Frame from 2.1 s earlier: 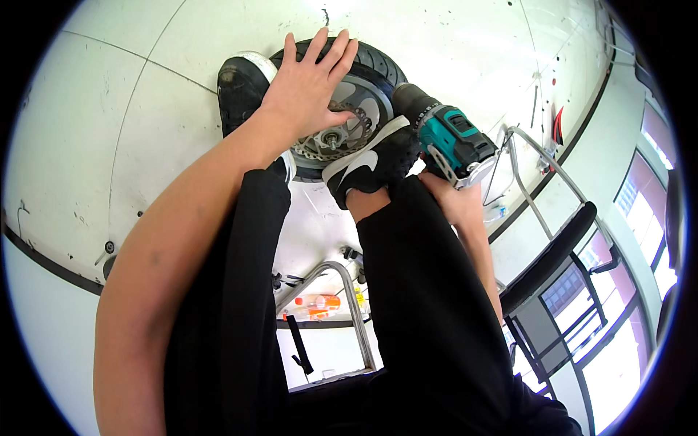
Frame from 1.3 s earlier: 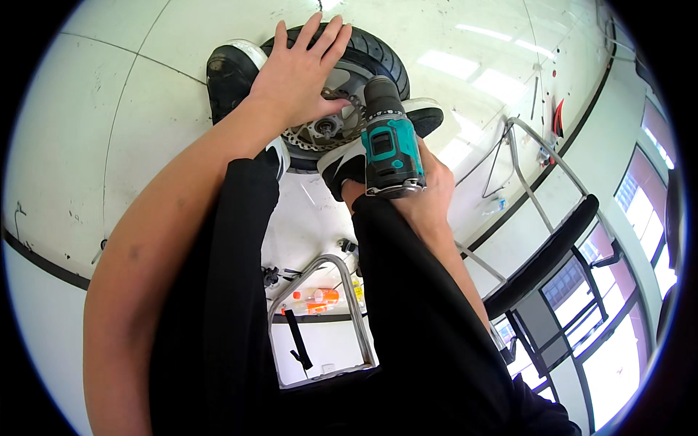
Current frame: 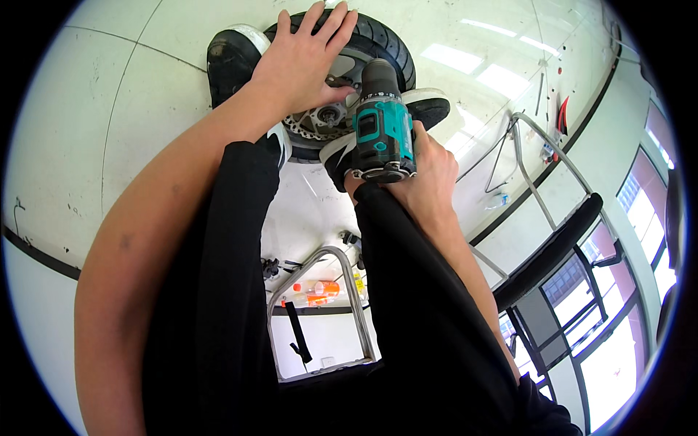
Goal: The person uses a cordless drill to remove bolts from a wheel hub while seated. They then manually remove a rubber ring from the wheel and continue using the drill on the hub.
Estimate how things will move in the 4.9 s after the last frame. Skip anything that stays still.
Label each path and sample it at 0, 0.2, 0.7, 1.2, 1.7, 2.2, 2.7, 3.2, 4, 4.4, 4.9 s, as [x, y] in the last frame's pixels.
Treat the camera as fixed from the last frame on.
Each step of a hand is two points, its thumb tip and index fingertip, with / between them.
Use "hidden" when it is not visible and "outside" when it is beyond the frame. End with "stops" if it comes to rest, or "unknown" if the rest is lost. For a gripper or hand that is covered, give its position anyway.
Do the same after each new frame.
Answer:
teal and black cordless drill: [383, 129] [380, 124] [368, 106] [373, 106] [375, 107] [376, 109] [376, 109] [373, 111] [377, 109] [459, 142] [457, 114]
left hand: [346, 82]/[357, 13] [342, 81]/[355, 12] [316, 77]/[352, 13] [325, 79]/[354, 12] [336, 82]/[357, 12] [340, 83]/[355, 12] [340, 83]/[357, 13] [338, 82]/[370, 17] [334, 80]/[352, 17] [341, 82]/[367, 20] [351, 75]/[378, 29]
right hand: [378, 175]/[407, 133] [375, 172]/[405, 131] [379, 155]/[399, 125] [370, 152]/[397, 119] [363, 157]/[398, 122] [366, 154]/[400, 123] [364, 152]/[399, 124] [360, 151]/[398, 124] [401, 158]/[414, 139] [428, 184]/[442, 168] [427, 164]/[438, 143]

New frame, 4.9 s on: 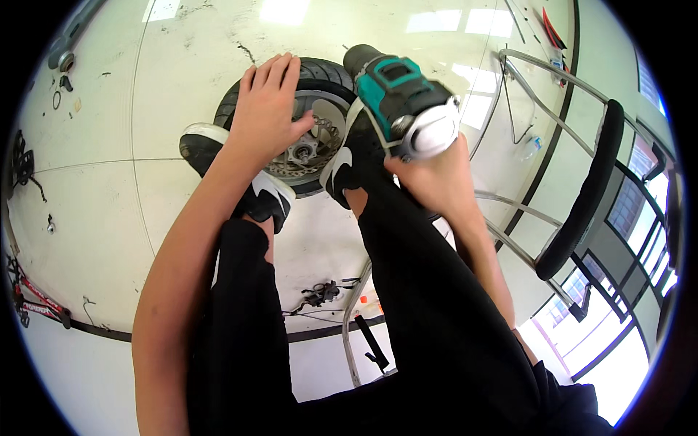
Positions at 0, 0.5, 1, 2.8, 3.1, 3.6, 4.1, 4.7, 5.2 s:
teal and black cordless drill: [401, 98] [408, 78] [395, 23] [378, 19] [377, 17] [377, 16] [375, 14] stops
left hand: [304, 109]/[299, 59] [301, 104]/[296, 59] [296, 100]/[297, 59] [290, 105]/[293, 56] stops
right hand: [392, 162]/[399, 134] [409, 135]/[397, 119] [419, 64]/[417, 64] [404, 57]/[408, 59] [401, 52]/[403, 55] [406, 53]/[403, 54] [406, 48]/[400, 49] [409, 43]/[411, 45] [412, 44]/[409, 42]

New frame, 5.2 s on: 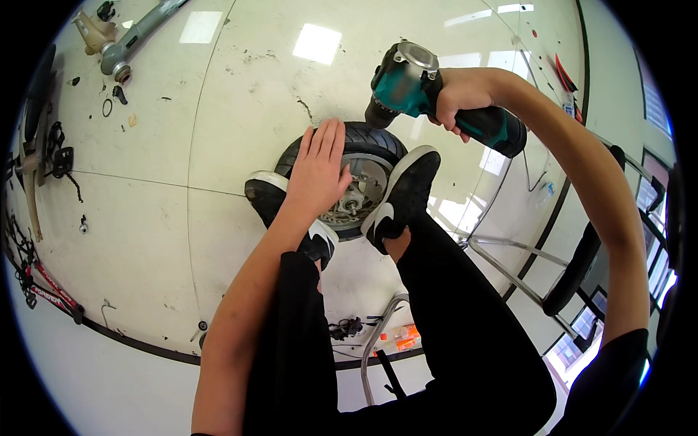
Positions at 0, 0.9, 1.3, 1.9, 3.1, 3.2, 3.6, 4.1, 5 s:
teal and black cordless drill: [420, 93] [418, 112] [409, 113] [504, 141] [456, 193] stops
right hand: [452, 126]/[449, 123] [449, 142]/[436, 138] [440, 148]/[446, 150] [491, 160]/[497, 160] [495, 192]/[478, 199] [570, 224]/[554, 208] [555, 291]/[562, 231] [521, 241]/[488, 220] [435, 210]/[420, 162]

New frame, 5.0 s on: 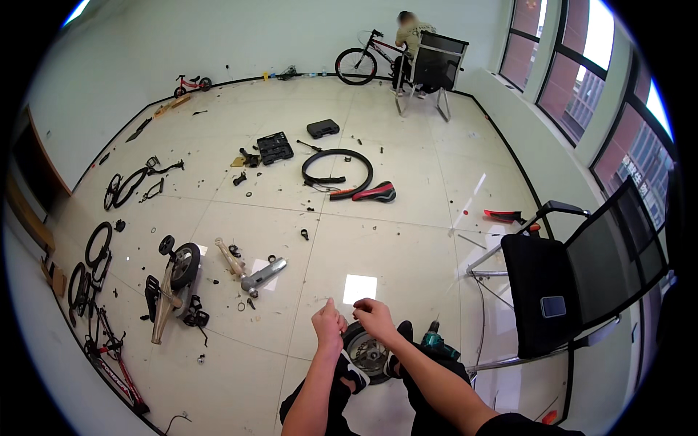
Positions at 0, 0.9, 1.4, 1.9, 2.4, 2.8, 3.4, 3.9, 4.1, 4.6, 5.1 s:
left hand: [330, 298]/[332, 316] [246, 340]/[259, 349] [242, 397]/[240, 401] [230, 389]/[233, 392] [235, 389]/[236, 392] [211, 398]/[222, 403] [199, 384]/[207, 396] [215, 392]/[217, 396] [224, 391]/[218, 386] [229, 395]/[221, 390] [232, 398]/[224, 393]
right hand: [356, 312]/[354, 306] [524, 371]/[525, 364] [491, 378]/[488, 370] [492, 381]/[493, 368] [482, 376]/[482, 365] [483, 373]/[476, 374] [478, 384]/[472, 382] [478, 383]/[472, 384] [477, 385]/[471, 384] [474, 387]/[468, 384] [473, 391]/[467, 386]

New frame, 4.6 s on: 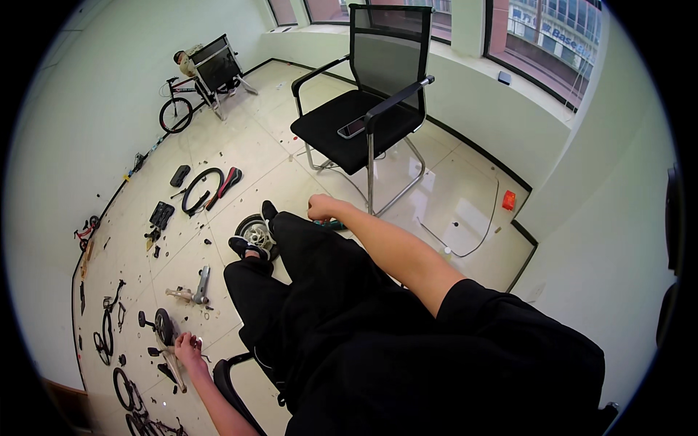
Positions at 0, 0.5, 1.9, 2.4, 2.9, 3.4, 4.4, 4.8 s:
left hand: [187, 333]/[183, 334] [188, 332]/[184, 333] [191, 331]/[189, 332] [191, 332]/[186, 332] [190, 333]/[188, 333] [191, 330]/[189, 333] [200, 336]/[200, 338] [210, 352]/[212, 354]
right hand: [314, 215]/[315, 218] [314, 217]/[314, 219] [312, 220]/[316, 222] [312, 222]/[316, 221] [312, 221]/[316, 224] [312, 222]/[315, 222] [359, 223]/[362, 224] [361, 223]/[365, 223]

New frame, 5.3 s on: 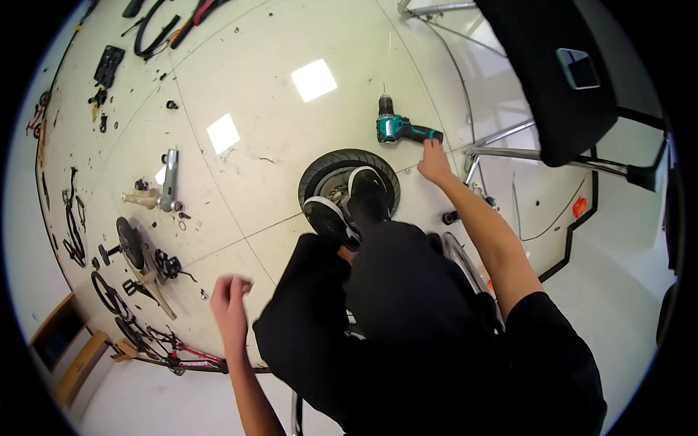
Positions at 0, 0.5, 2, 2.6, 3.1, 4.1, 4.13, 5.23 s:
teal and black cordless drill: [397, 128] [396, 132] [409, 152] [410, 158] [409, 159] [391, 152] [391, 151] [401, 139]
left hand: [237, 277]/[243, 282] [327, 185]/[315, 165] unknown
right hand: [424, 162]/[425, 146] [408, 140]/[406, 122] [413, 174]/[413, 169] [413, 181]/[415, 165] [412, 180]/[414, 164] [399, 169]/[403, 161] [400, 168]/[403, 160] [409, 161]/[410, 160]

